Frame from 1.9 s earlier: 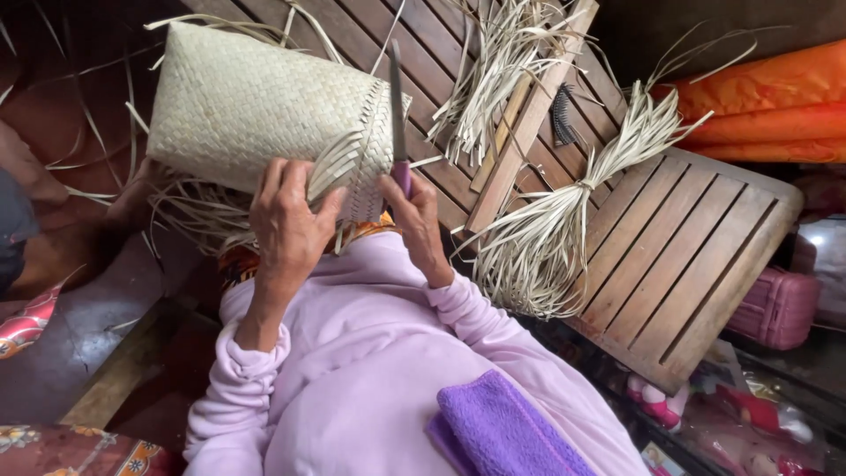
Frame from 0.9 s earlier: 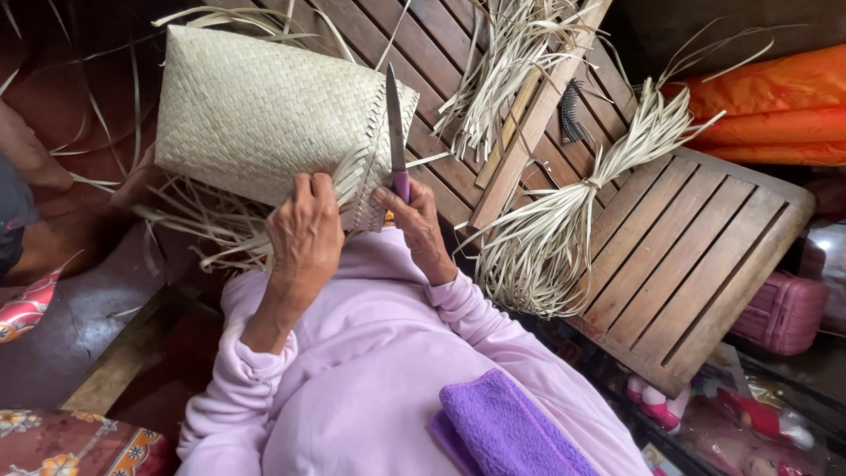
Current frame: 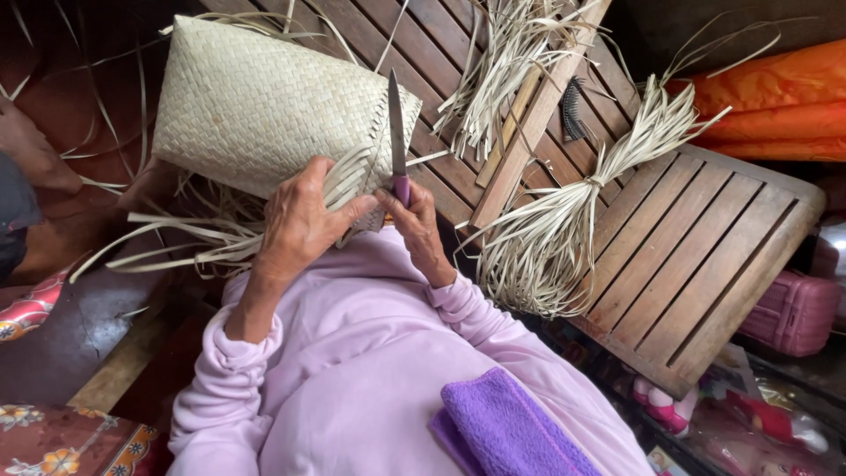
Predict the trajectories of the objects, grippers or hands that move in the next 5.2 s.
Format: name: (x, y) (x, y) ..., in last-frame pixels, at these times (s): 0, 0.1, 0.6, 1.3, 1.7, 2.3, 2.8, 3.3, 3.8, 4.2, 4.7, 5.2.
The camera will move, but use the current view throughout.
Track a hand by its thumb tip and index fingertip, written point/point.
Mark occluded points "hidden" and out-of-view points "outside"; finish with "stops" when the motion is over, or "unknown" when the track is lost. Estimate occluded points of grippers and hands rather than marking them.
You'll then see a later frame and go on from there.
woven straw basket: (282, 114) (281, 114) (282, 114) (281, 118) (280, 123) (281, 125) (281, 125) (278, 129) (277, 132) (275, 136) (270, 137) (277, 122)
knife with purple handle: (398, 141) (396, 143) (391, 147) (370, 157) (364, 150) (359, 151) (356, 152) (350, 151) (341, 148) (331, 146) (322, 141) (389, 146)
left hand: (354, 196)/(333, 180) (365, 180)/(334, 177) (368, 158)/(344, 161) (354, 159)/(348, 155) (352, 164)/(346, 160) (353, 164)/(344, 162) (351, 165)/(341, 162) (348, 165)/(342, 163) (344, 165)/(341, 164) (340, 163)/(339, 164) (344, 156)/(345, 160) (367, 167)/(360, 164)
right hand: (368, 186)/(379, 198) (367, 191)/(378, 202) (371, 196)/(377, 205) (377, 203)/(374, 200) (397, 200)/(398, 174) (396, 198)/(394, 173) (393, 196)/(390, 171) (390, 195)/(385, 170) (389, 192)/(381, 167) (377, 185)/(366, 162) (368, 182)/(361, 157) (365, 167)/(366, 166)

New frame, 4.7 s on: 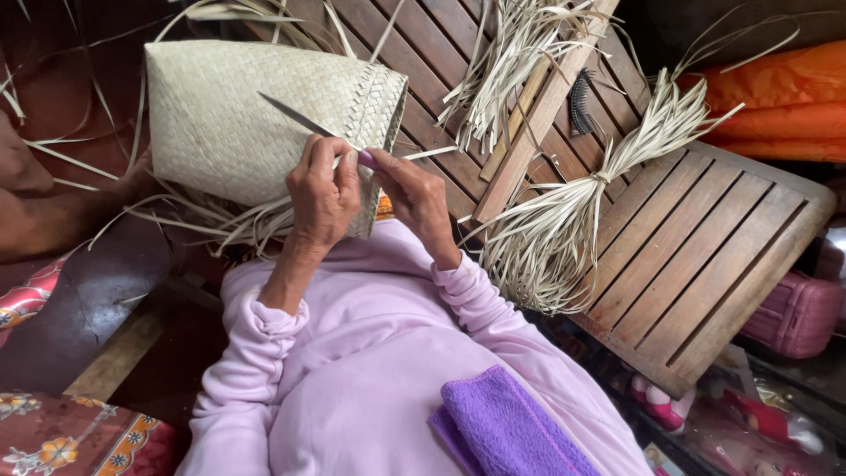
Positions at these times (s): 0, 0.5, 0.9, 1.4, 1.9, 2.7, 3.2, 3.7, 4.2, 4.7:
woven straw basket: (272, 128) (280, 113) (280, 109) (274, 113) (274, 113) (273, 114) (269, 120) (244, 134) (235, 146) (241, 145)
knife with purple handle: (325, 134) (394, 140) (387, 129) (639, 96) (577, 116) (631, 93) (502, 118) (458, 139) (363, 161) (364, 177)
left hand: (348, 149)/(349, 153) (372, 161)/(364, 158) (375, 166)/(369, 155) (360, 164)/(348, 148) (344, 150)/(329, 129) (342, 148)/(329, 134) (341, 152)/(322, 136) (340, 170)/(311, 149) (335, 165)/(307, 152) (323, 166)/(295, 165)
right hand: (372, 176)/(365, 151) (369, 162)/(371, 160) (374, 160)/(375, 168) (588, 88)/(589, 106) (578, 97)/(575, 101) (641, 74)/(644, 72) (496, 129)/(510, 127) (443, 159)/(450, 158) (355, 180)/(358, 182) (349, 189)/(351, 182)

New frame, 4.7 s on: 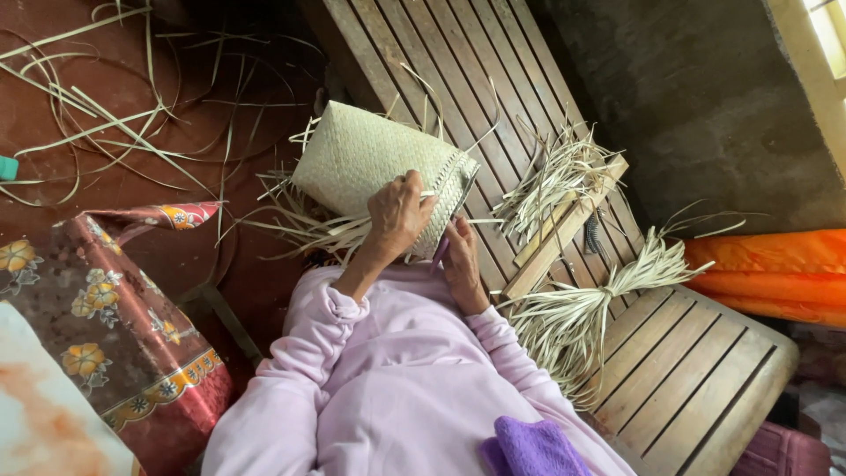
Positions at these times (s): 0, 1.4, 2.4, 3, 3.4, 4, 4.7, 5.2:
woven straw basket: (383, 172) (389, 176) (393, 173) (419, 184) (417, 180) (459, 173) (455, 193) (461, 207)
knife with purple handle: (455, 218) (459, 215) (485, 205) (511, 209) (519, 203) hidden hidden hidden
left hand: (432, 201)/(416, 193) (429, 214)/(421, 214) (441, 215)/(438, 214) (344, 125)/(342, 128) (343, 139)/(343, 137) (405, 163)/(394, 133) (435, 197)/(397, 148) (438, 195)/(407, 158)
right hand: (443, 223)/(442, 221) (438, 220)/(446, 229) (474, 214)/(469, 221) (487, 231)/(486, 221) (496, 218)/(498, 211) (511, 197)/(506, 191) (561, 241)/(554, 229) (582, 276)/(575, 261)

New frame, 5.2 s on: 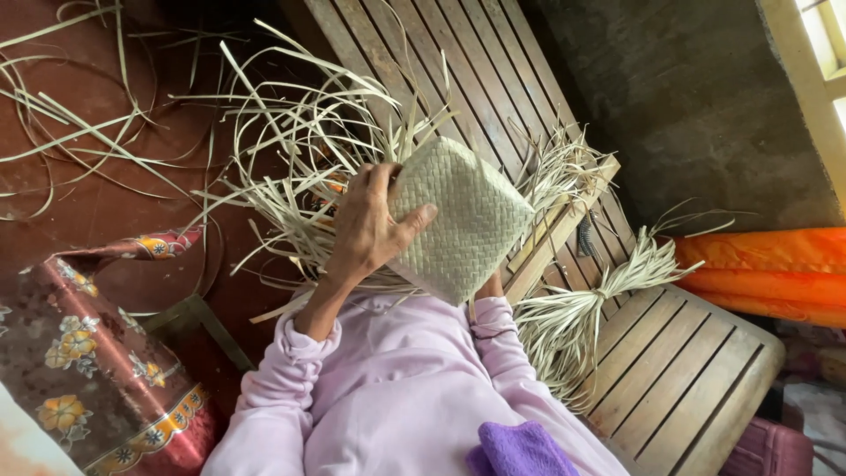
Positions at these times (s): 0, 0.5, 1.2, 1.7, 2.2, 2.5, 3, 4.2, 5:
woven straw basket: (453, 218) (467, 213) (415, 191) (415, 208) (407, 208) (400, 201) (399, 201) (405, 191) (410, 125)
knife with purple handle: hidden hidden (540, 196) (542, 185) (553, 188) (546, 185) (554, 181) (554, 141) (595, 153)
left hand: (430, 212)/(397, 174) (423, 201)/(413, 186) (300, 146)/(318, 146) (305, 167)/(312, 178) (306, 180)/(316, 190) (300, 179)/(310, 184) (303, 172)/(317, 171) (291, 165)/(320, 141) (362, 202)/(420, 190)
right hand: (576, 283)/(569, 267) (502, 222)/(492, 209) (514, 200)/(513, 190) (519, 204)/(519, 196) (515, 209)/(519, 206) (506, 206)/(515, 200) (510, 209)/(518, 193) (512, 151)/(517, 140) (563, 150)/(560, 134)

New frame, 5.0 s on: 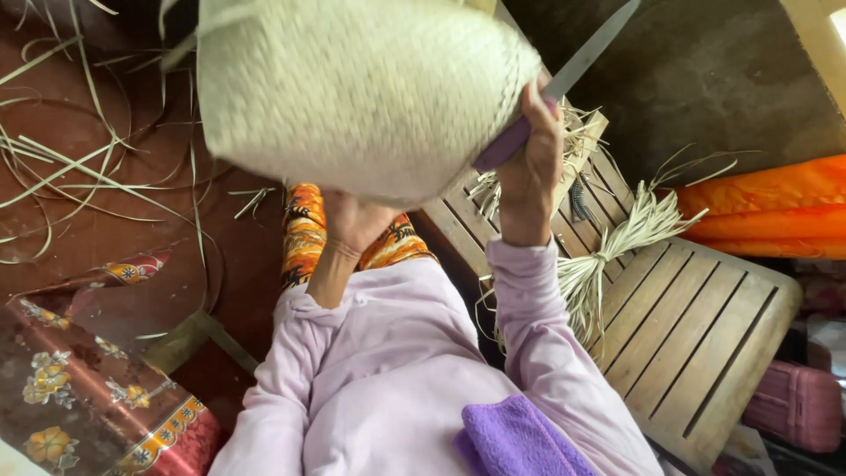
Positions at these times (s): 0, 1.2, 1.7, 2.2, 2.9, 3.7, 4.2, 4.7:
woven straw basket: (364, 93) (385, 140) (387, 145) (377, 152) (355, 173) stops
knife with purple handle: (555, 90) (473, 186) (478, 189) (461, 198) (433, 204) stops
left hand: (333, 181)/(392, 161) (294, 194)/(300, 179) (218, 176)/(149, 185) (378, 185)/(358, 190) (358, 183)/(361, 170) (364, 192)/(360, 179) (358, 178)/(357, 177) (407, 218)/(384, 207)
right hand: (520, 91)/(517, 76) (451, 191)/(452, 189) (457, 199)/(456, 199) (440, 213)/(440, 219) (413, 232)/(419, 237) stops

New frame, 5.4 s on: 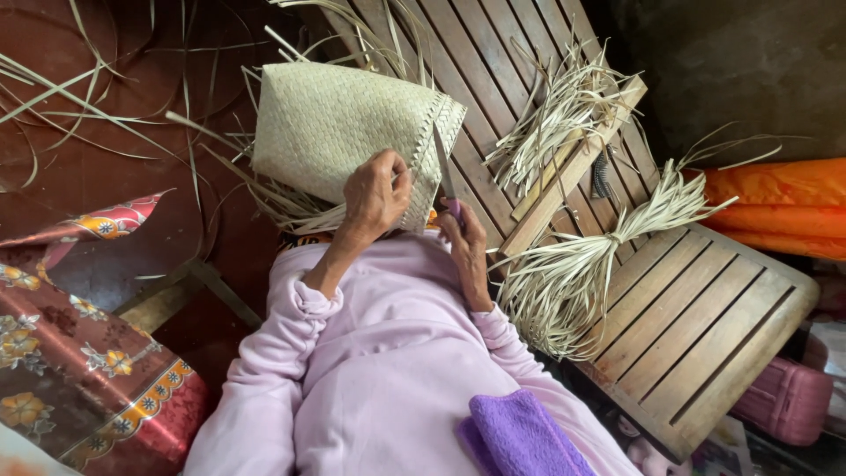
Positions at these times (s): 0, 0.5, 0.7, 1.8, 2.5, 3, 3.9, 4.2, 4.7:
woven straw basket: (354, 141) (355, 137) (351, 134) (350, 143) (348, 140) (345, 138) (341, 137) stops
knife with purple handle: (446, 175) (427, 180) (420, 179) (408, 183) (401, 181) (391, 177) (381, 172) (384, 174) (375, 171)
left hand: (406, 176)/(402, 177) (406, 189)/(403, 189) (408, 192)/(404, 191) (405, 195)/(397, 195) (400, 195)/(394, 197) (396, 194)/(393, 198) (395, 193)/(392, 193) (393, 192)/(391, 192) (406, 189)/(404, 191)
right hand: (443, 214)/(441, 200) (447, 219)/(450, 200) (443, 219)/(444, 199) (439, 215)/(434, 200) (435, 214)/(429, 201) (425, 207)/(419, 196) (417, 204)/(413, 191) (421, 205)/(416, 191) (412, 204)/(407, 192)

